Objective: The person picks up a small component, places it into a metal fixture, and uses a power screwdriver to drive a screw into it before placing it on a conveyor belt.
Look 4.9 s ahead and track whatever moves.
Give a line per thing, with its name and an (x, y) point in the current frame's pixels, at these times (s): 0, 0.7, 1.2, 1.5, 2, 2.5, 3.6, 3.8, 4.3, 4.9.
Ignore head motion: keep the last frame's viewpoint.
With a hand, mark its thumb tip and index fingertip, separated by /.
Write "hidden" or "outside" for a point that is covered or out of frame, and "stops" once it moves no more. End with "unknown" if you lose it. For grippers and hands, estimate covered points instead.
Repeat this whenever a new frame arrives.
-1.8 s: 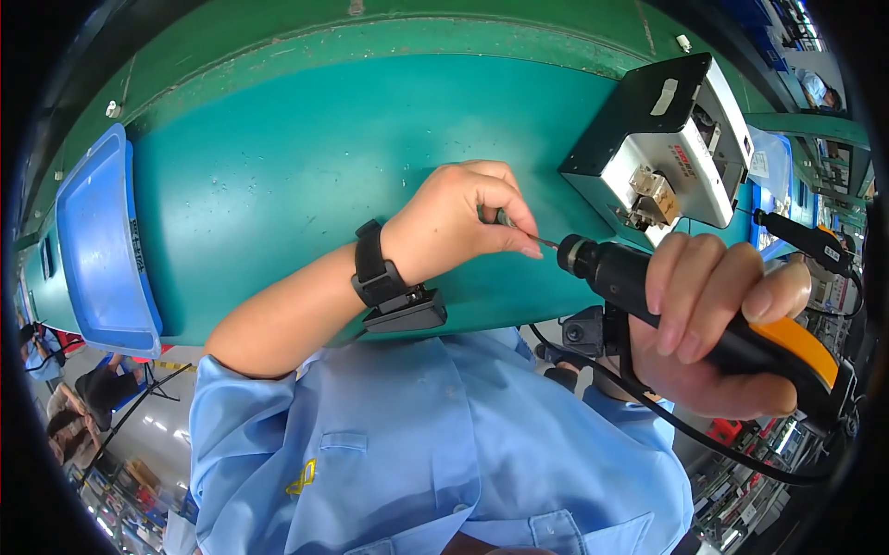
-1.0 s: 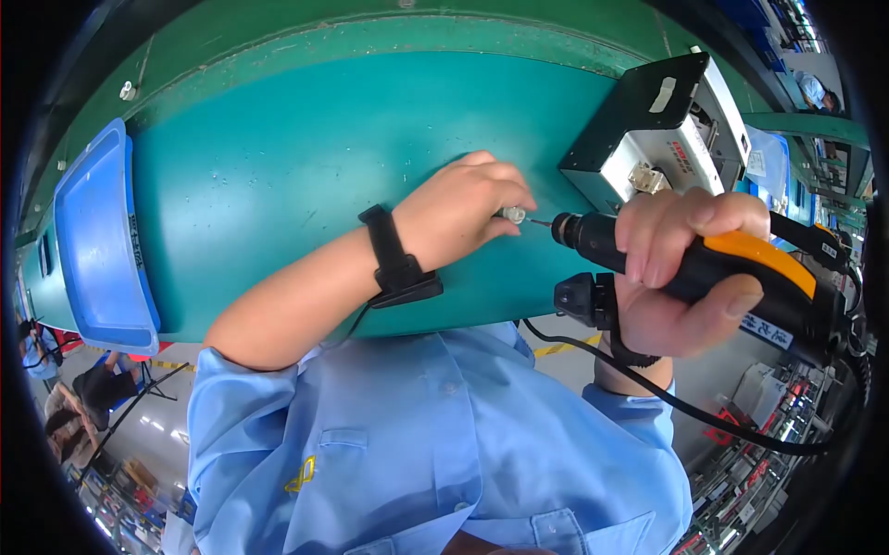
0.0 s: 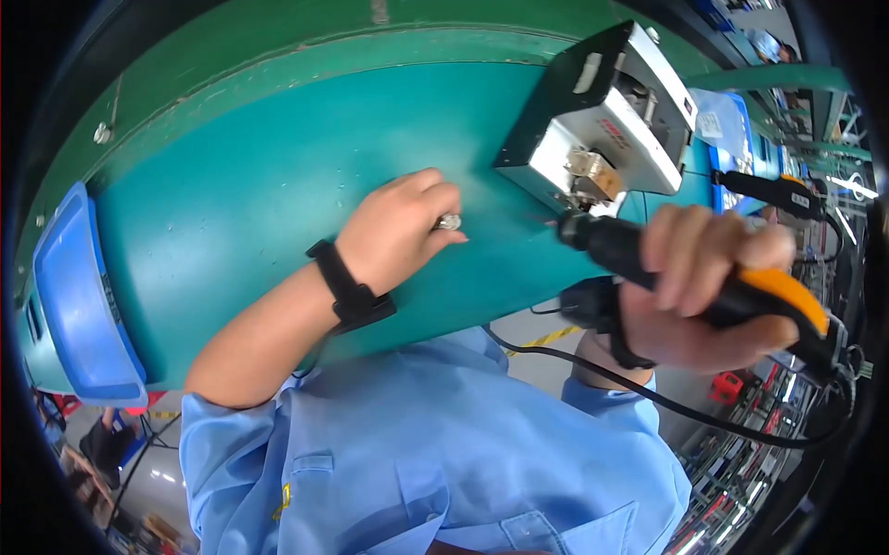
black and orange power screwdriver: (702, 284) (733, 204) (647, 248) (595, 241) (623, 248) (691, 281) (707, 157) (680, 222) (605, 233) (641, 260)
small white cylindrical component: (449, 222) (419, 228) (456, 223) (468, 225) (482, 200) outside stops
small white cylindrical component: (103, 133) (103, 133) (103, 133) (103, 133) (103, 133) (162, 55) (458, 217) (467, 216) (445, 219) (447, 219)
left hand: (450, 236)/(453, 216) (441, 239)/(452, 217) (452, 241)/(464, 216) (453, 242)/(465, 216) (446, 206)/(447, 192) (193, 69)/(186, 44) (436, 236)/(445, 214) (455, 236)/(463, 214) (457, 236)/(466, 215) (458, 229)/(461, 213)
right hand: (762, 345)/(729, 240) (786, 195)/(732, 151) (728, 280)/(646, 192) (627, 259)/(566, 178) (704, 319)/(671, 217) (753, 320)/(729, 246) (757, 132)/(718, 117) (763, 225)/(702, 166) (651, 248)/(581, 171) (711, 330)/(666, 211)

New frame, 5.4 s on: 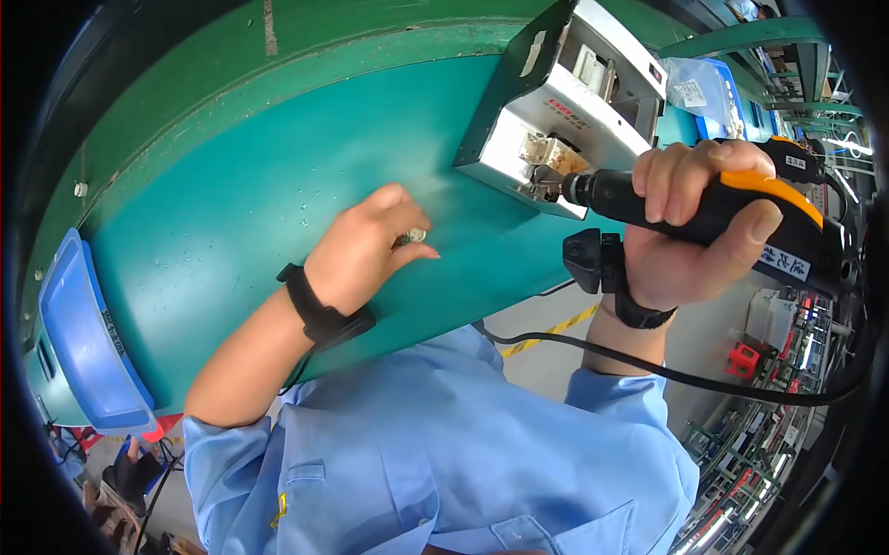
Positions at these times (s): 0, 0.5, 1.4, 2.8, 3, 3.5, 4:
black and orange power screwdriver: (708, 215) (662, 156) (518, 256) (724, 253) (723, 236) (699, 136) (573, 234)
small white cylindrical component: (414, 236) (415, 231) (407, 234) (288, 9) stops
small white cylindrical component: (81, 189) (81, 189) (81, 189) (239, 130) (401, 205) (416, 220) (411, 231)
left hand: (421, 248)/(422, 232) (421, 248)/(422, 226) (428, 246)/(434, 226) (244, 148)/(247, 129) (385, 227)/(392, 198) (414, 241)/(421, 214) (430, 244)/(435, 221)
right hand: (789, 236)/(727, 151) (757, 126)/(681, 96) (553, 348)/(522, 216) (797, 316)/(765, 209) (788, 269)/(736, 175) (761, 117)/(689, 83) (648, 265)/(551, 157)

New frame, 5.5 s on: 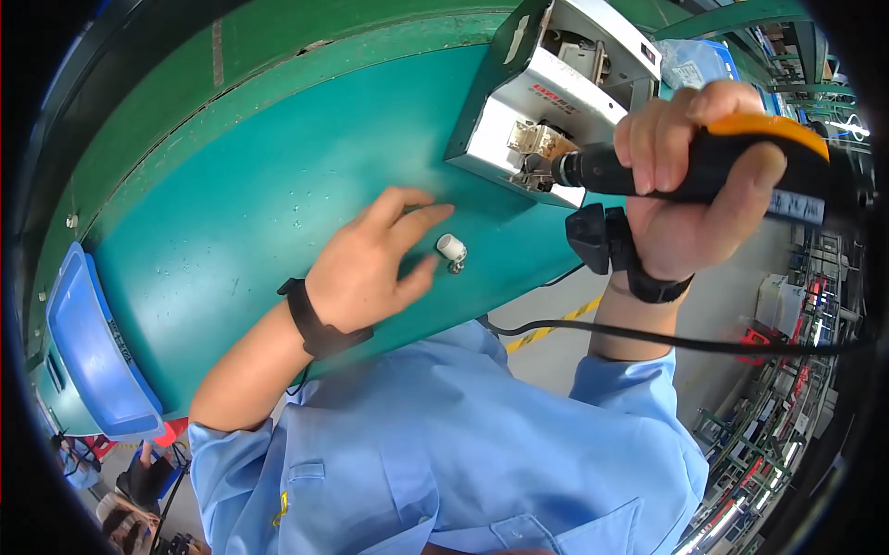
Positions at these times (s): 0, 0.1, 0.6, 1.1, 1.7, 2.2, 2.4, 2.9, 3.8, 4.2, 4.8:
black and orange power screwdriver: (702, 169) (703, 143) (602, 242) (517, 259) (526, 264) (643, 238) (676, 255) (734, 225) (602, 235) (511, 238) (462, 249)
small white cylindrical component: (451, 251) (451, 251) (416, 234) (424, 239) (438, 219) (250, 25) stops
small white cylindrical component: (72, 221) (72, 221) (72, 221) (72, 221) (72, 221) (146, 219) (196, 220) (371, 230) (351, 247) (327, 255) (320, 255)
left hand: (430, 245)/(447, 214) (445, 259)/(467, 230) (419, 248)/(420, 225) (416, 250)/(420, 229) (404, 226)/(403, 210) (115, 134)/(107, 117) (117, 151)/(119, 141) (401, 237)/(400, 222) (420, 242)/(426, 221) (421, 245)/(427, 222) (427, 248)/(431, 226)
right hand: (789, 168)/(700, 105) (784, 122)/(691, 72) (742, 309)/(639, 184) (608, 343)/(507, 206) (657, 366)/(590, 227) (746, 277)/(705, 200) (760, 296)/(751, 222) (814, 265)/(761, 162) (745, 273)/(624, 162) (532, 268)/(478, 156) (427, 294)/(437, 183)

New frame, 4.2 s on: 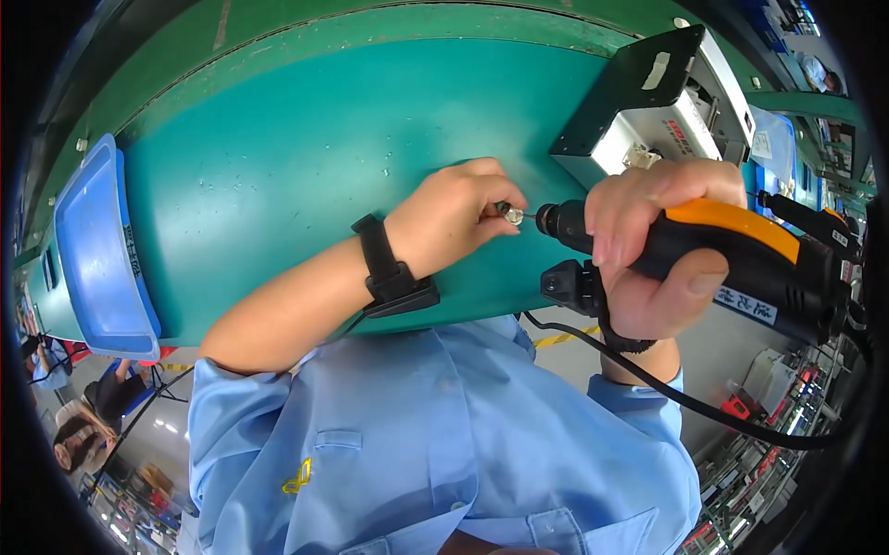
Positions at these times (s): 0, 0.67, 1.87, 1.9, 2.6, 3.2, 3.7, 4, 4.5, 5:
black and orange power screwdriver: (692, 253) (663, 250) (730, 262) (721, 270) (669, 288) (656, 293) (644, 277) (708, 317) (684, 285) (685, 276)
small white cylindrical component: (511, 214) (516, 215) (515, 214) (515, 215) (520, 218) (523, 216) (526, 215) (525, 205) (476, 119) outside
left hand: (504, 228)/(518, 207) (510, 232)/(523, 212) (506, 225)/(519, 206) (507, 226)/(520, 207) (507, 227)/(526, 210) (509, 228)/(528, 208) (506, 228)/(525, 210) (497, 209)/(520, 195) (425, 116)/(443, 90) outside
right hand: (732, 281)/(656, 173) (656, 281)/(620, 182) (820, 264)/(770, 191) (810, 291)/(759, 203) (698, 390)/(668, 245) (644, 384)/(664, 252) (663, 361)/(632, 229) (774, 428)/(787, 292) (718, 336)/(707, 233) (709, 298)/(699, 222)

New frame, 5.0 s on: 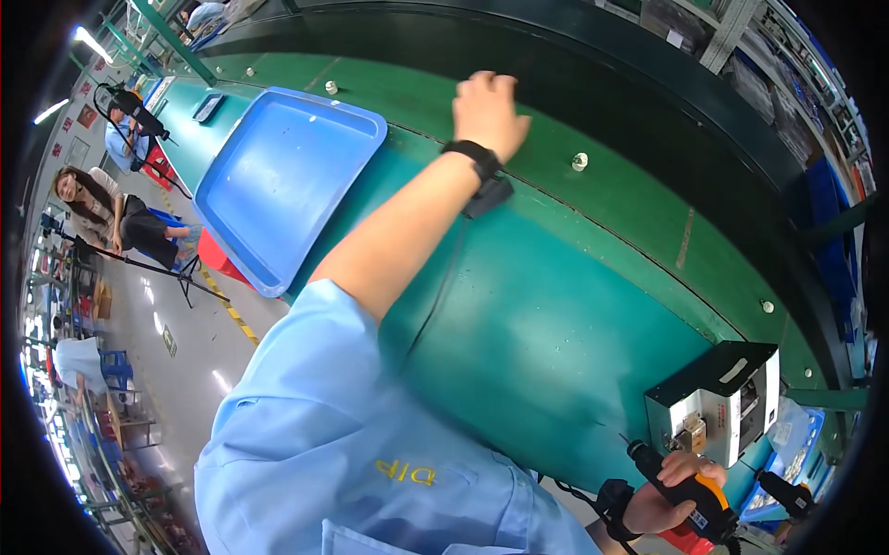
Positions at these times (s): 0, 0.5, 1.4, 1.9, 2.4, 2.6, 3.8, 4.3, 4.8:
black and orange power screwdriver: (683, 490) (673, 489) (744, 497) (749, 450) (693, 475) (684, 469) (754, 471) (695, 487) (690, 476)
left hand: (523, 118)/(514, 86) (605, 310)/(617, 300) (587, 419)/(601, 411) (590, 421)/(605, 411) (590, 425)/(608, 414) (595, 426)/(610, 418) (584, 417)/(605, 414) (594, 419)/(609, 417) (595, 428)/(610, 421)
right hand: (691, 502)/(707, 464) (696, 508)/(717, 474) (763, 505)/(764, 471) (789, 443)/(774, 429) (709, 484)/(704, 438) (688, 480)/(687, 441) (788, 477)/(778, 441) (715, 524)/(715, 464) (721, 506)/(713, 448)

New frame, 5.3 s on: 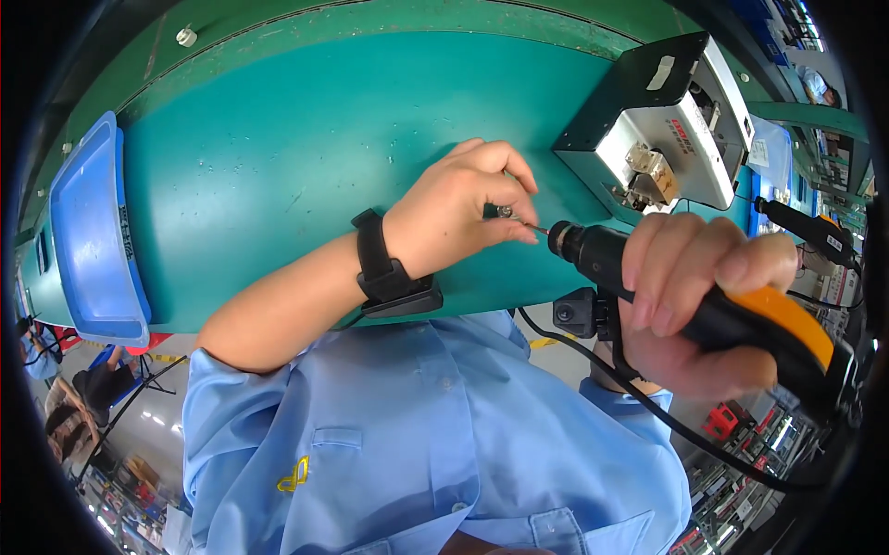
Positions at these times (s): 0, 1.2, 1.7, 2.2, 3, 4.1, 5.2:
black and orange power screwdriver: (702, 302) (699, 259) (754, 317) (735, 309) (733, 309) (743, 329) (749, 219)
small white cylindrical component: (638, 4) (638, 4) (638, 4) (654, 19) (655, 5) (655, 5) hidden
small white cylindrical component: (500, 211) (520, 205) outside outside stops
small white cylindrical component: (186, 37) (186, 37) (186, 37) (186, 37) (186, 37) (480, 192) (523, 192)
left hand: (521, 227)/(534, 209) (508, 218)/(523, 203) outside (648, 25)/(660, 18) outside (464, 183)/(453, 149) (487, 205)/(499, 184)
right hand: (756, 413)/(738, 272) (679, 291)/(652, 205) (752, 367)/(741, 322) (721, 347)/(722, 300) (722, 343)/(726, 294) (782, 369)/(765, 286) (815, 211)/(771, 168)

